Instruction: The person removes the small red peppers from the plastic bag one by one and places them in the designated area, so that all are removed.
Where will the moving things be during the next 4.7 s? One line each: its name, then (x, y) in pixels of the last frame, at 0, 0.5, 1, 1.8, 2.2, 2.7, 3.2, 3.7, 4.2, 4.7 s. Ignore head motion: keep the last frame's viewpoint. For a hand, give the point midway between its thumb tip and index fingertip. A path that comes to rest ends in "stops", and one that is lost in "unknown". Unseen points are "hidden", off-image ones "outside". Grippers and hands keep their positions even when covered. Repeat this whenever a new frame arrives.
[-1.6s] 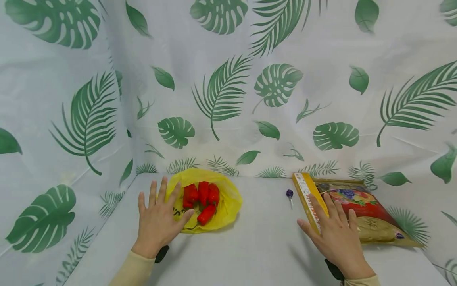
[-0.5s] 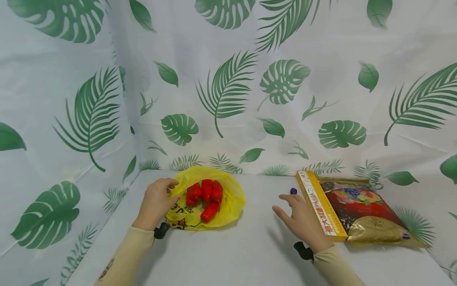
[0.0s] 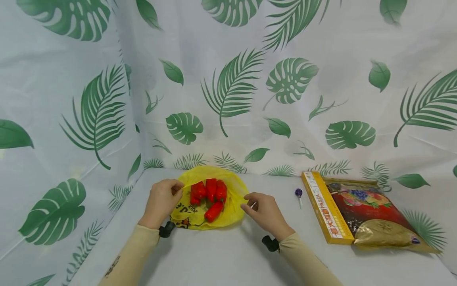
small red pepper: (221, 191) (221, 191) (219, 189) (223, 191) (225, 193) (229, 193) (268, 211) (290, 227) (297, 223) (298, 221)
left hand: (191, 188) (194, 189) (194, 190) (196, 189) (199, 190) stops
right hand: (250, 202) (233, 189) (226, 189) (231, 188) (234, 190) (238, 189) (275, 207) (298, 223) (307, 221) (307, 216)

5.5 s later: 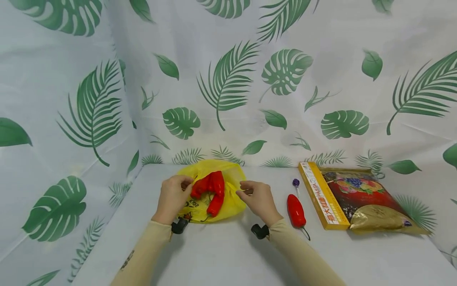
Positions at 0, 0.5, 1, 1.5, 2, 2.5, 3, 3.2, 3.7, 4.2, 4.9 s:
small red pepper: (217, 183) (217, 183) (217, 181) (221, 181) (237, 189) (264, 202) (283, 208) (283, 211) (285, 206) (279, 207) (281, 208)
right hand: (246, 188) (229, 184) (226, 185) (230, 184) (245, 191) (268, 202) (285, 212) (287, 216) (287, 214) (284, 210) (255, 201)

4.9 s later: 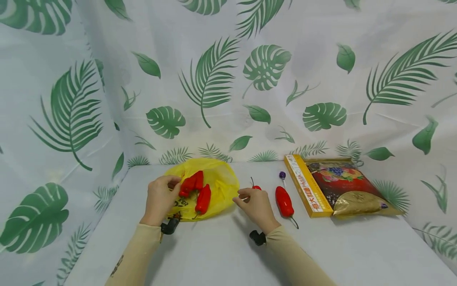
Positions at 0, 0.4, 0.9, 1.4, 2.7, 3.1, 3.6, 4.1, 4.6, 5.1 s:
small red pepper: (204, 199) (204, 199) (204, 198) (199, 192) (208, 185) (234, 187) (249, 194) (258, 196) (261, 197) (254, 196)
left hand: (189, 182) (189, 183) (188, 184) (183, 185) (184, 184) (187, 184) (189, 184) (191, 184) (190, 182) (181, 178)
right hand: (243, 196) (215, 197) (210, 204) (204, 203) (216, 192) (240, 194) (256, 200) (264, 203) (266, 207) (251, 193)

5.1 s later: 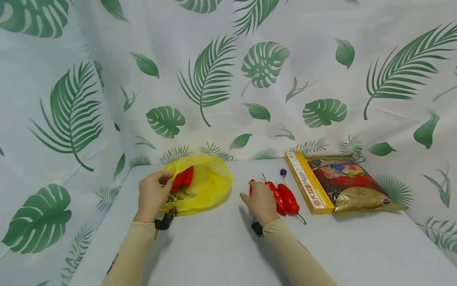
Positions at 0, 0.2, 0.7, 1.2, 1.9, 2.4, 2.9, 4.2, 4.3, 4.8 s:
long red pepper: (188, 176) (188, 176) (188, 176) (188, 176) (182, 179) (180, 182) (181, 181) (252, 210) (260, 213) (290, 228)
right hand: (251, 191) (235, 187) (211, 187) (195, 184) (190, 183) (188, 184) (190, 183) (265, 214) (274, 218) (304, 234)

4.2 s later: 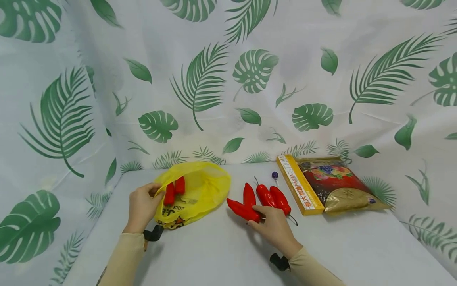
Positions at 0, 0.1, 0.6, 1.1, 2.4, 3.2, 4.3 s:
long red pepper: (243, 211) (252, 213) (282, 227) (294, 231) (298, 227) stops
small red pepper: (179, 186) (179, 186) (179, 186) (179, 186) (179, 186) (182, 188) (199, 192)
left hand: (172, 188) (172, 188) (174, 188) (175, 187) (180, 187) (186, 191) (177, 188)
right hand: (257, 215) (266, 218) (296, 234) (306, 239) (209, 194) (189, 190) (211, 198)

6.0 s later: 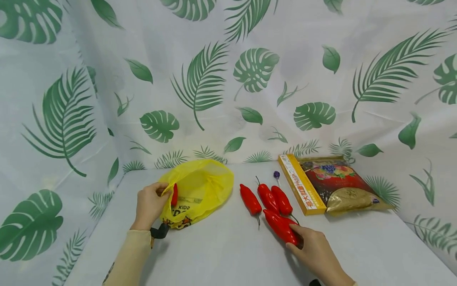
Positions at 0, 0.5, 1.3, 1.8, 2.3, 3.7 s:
left hand: (178, 188) (179, 187) (187, 190) (196, 193) (194, 194) unknown
right hand: (294, 236) (291, 233) (212, 198) (193, 203) (189, 199) unknown

